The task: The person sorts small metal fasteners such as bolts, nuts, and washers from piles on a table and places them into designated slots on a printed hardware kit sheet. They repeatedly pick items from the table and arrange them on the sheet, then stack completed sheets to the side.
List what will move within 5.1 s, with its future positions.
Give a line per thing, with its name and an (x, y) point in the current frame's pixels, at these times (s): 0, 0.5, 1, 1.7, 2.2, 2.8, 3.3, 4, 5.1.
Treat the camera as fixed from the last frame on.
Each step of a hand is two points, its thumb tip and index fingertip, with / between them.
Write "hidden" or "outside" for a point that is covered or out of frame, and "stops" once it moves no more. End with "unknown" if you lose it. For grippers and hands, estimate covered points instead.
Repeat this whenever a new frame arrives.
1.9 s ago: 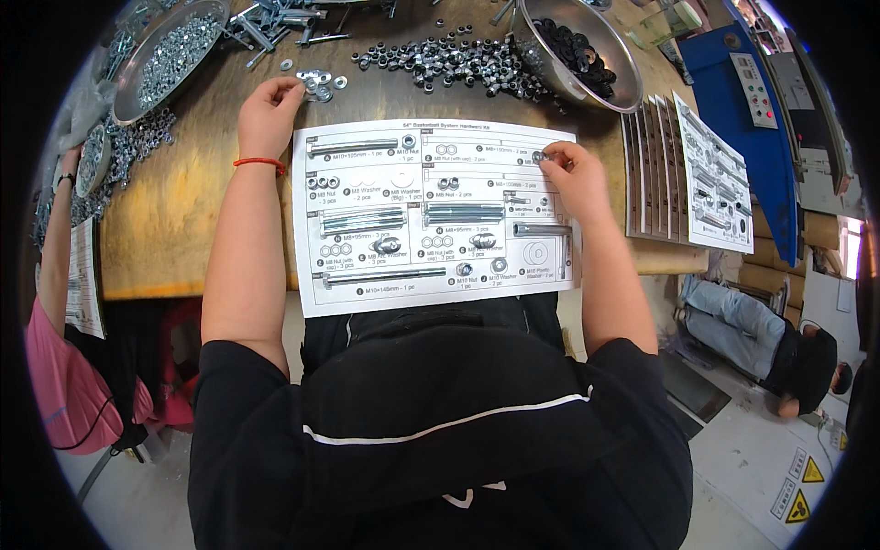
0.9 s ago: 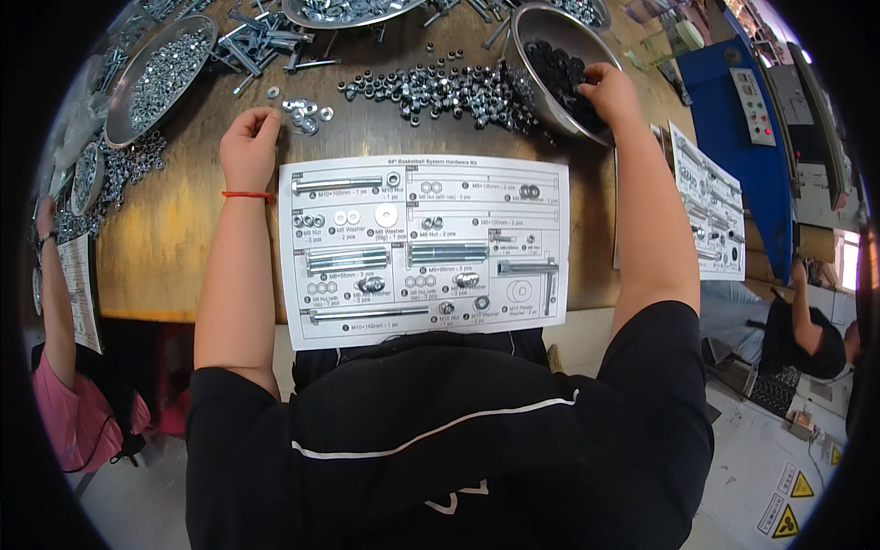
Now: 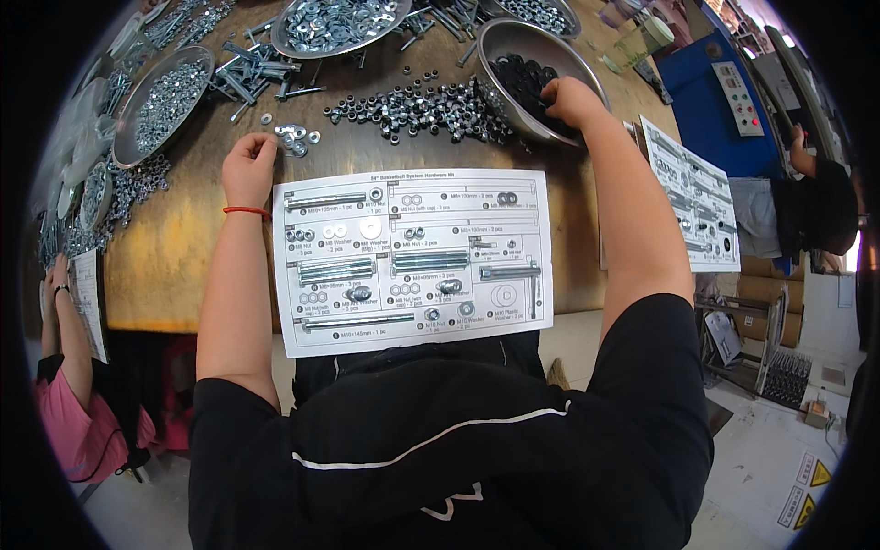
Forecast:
black plastic washer: hidden hidden hidden (559, 89) (504, 301) (508, 309) stops
left hand: (272, 139)/(271, 141) (271, 140)/(270, 141) (273, 136)/(270, 136) (273, 137)/(270, 137) (269, 133)/(265, 131) (243, 155)/(246, 149) (294, 246)/(274, 219) (329, 203)/(317, 176) (394, 154)/(392, 144)
right hand: (550, 114)/(543, 96) (544, 116)/(545, 101) (549, 109)/(546, 96) (558, 93)/(562, 78) (505, 311)/(506, 289) (495, 246)/(495, 237) (545, 229)/(549, 216) (533, 204)/(541, 185) (441, 138)/(441, 135)

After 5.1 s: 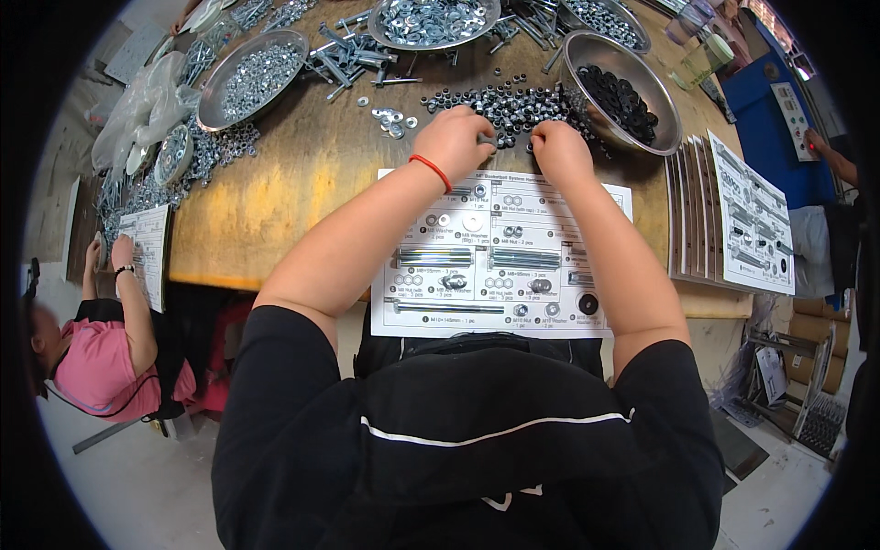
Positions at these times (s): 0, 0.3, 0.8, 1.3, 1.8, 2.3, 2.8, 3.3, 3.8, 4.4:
three capped nuts: hidden (496, 140) (498, 143) (494, 145) (398, 182) (419, 278) (408, 281) stops
three capped nuts: hidden (513, 138) (521, 141) (520, 137) (500, 144) (528, 170) (488, 287) (503, 281) stops
left hand: (488, 148)/(486, 140) (495, 151)/(492, 141) (499, 152)/(497, 137) (494, 155)/(492, 146) (403, 192)/(400, 178) (416, 284)/(420, 271) (377, 266)/(371, 257) (357, 244)/(354, 242) (344, 242)/(345, 237) (378, 242)/(376, 236)
right hand: (530, 139)/(530, 137) (514, 145)/(514, 136) (522, 149)/(523, 143) (516, 146)/(519, 132) (504, 147)/(501, 138) (509, 177)/(505, 165) (499, 292)/(490, 279) (500, 134)/(498, 120) (628, 336)/(630, 334) (621, 256)/(622, 242)

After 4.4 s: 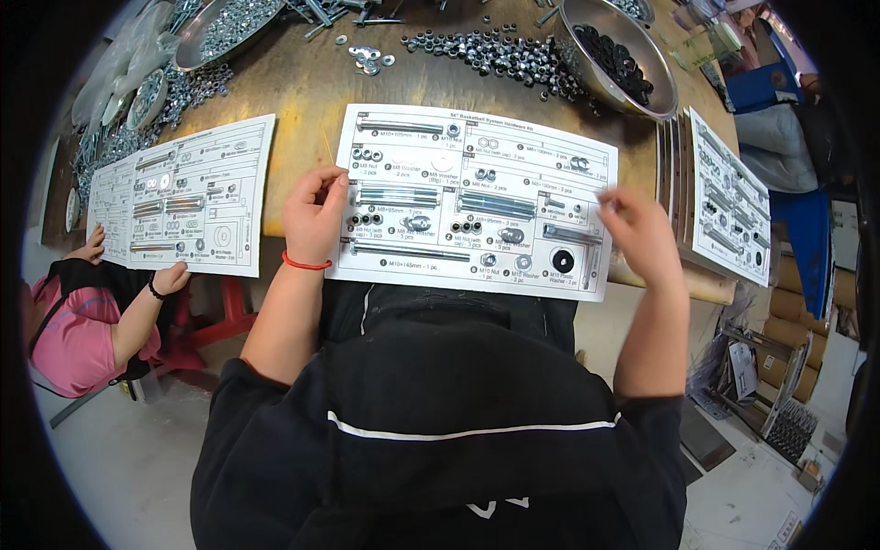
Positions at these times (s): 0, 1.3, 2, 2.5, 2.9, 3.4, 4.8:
left hand: (342, 180)/(341, 175) (352, 186)/(355, 180) (504, 17)/(502, 3) (501, 2)/(499, 4) (481, 8)/(479, 10) (476, 13)/(472, 13) (480, 128)/(478, 131)
right hand: (603, 215)/(604, 201) (497, 149)/(492, 138) (628, 231)/(626, 234) (626, 231)/(623, 237) (628, 225)/(628, 223) (607, 246)/(607, 237) (574, 155)/(572, 149)

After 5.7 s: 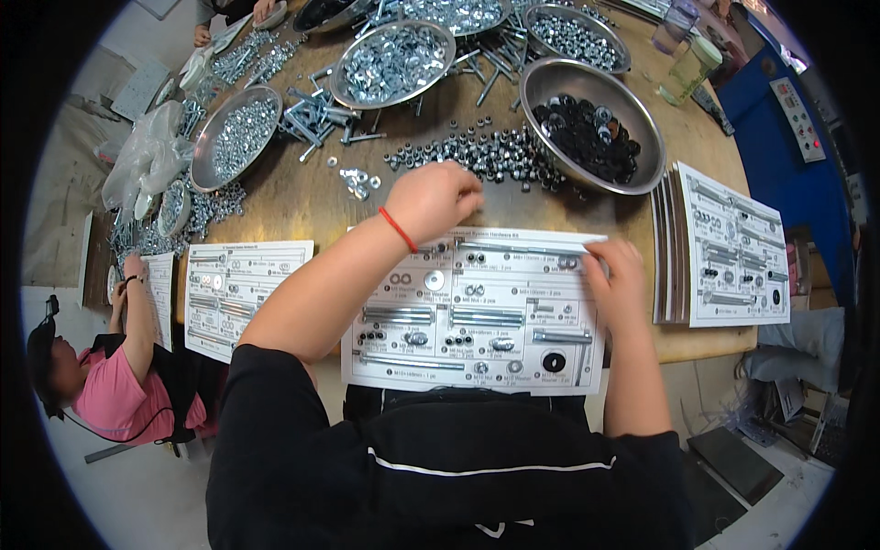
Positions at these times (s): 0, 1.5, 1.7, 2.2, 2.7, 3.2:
long steel bolt: hidden (533, 235) (496, 257) (503, 268) (499, 269) (491, 266)
long steel bolt: hidden (549, 267) (571, 276) (566, 275) stops
left hand: (479, 200)/(473, 192) (519, 264)/(510, 259) (488, 271)/(480, 265) (479, 268)/(479, 269) (480, 268)/(483, 262) (341, 312)/(327, 288)
right hand: (590, 260)/(591, 251) (586, 272)/(583, 265) (596, 288)/(595, 280) (590, 283)/(588, 277) (589, 278)/(587, 272) (610, 336)/(617, 315)

